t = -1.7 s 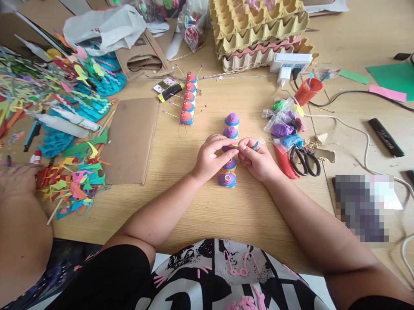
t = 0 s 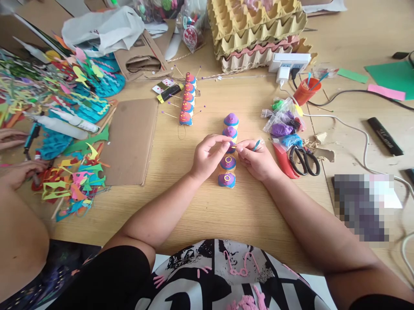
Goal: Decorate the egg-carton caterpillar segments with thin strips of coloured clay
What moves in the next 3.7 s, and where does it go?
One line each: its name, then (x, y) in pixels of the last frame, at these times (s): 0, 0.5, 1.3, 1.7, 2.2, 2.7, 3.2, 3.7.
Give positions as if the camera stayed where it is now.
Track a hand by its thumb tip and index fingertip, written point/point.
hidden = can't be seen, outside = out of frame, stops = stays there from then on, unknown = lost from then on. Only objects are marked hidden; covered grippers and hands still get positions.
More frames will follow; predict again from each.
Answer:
left hand: (229, 142)/(231, 141) (232, 145)/(233, 142) (234, 147)/(234, 146) (235, 147)/(236, 146) (234, 147)/(235, 142) (235, 148)/(234, 148) (235, 147)/(231, 150) (234, 146)/(231, 149)
right hand: (236, 147)/(237, 150) (239, 143)/(240, 155) (239, 141)/(240, 159) (237, 144)/(238, 154) (237, 145)/(238, 149) (235, 145)/(239, 154) (239, 141)/(237, 156) (237, 143)/(239, 153)

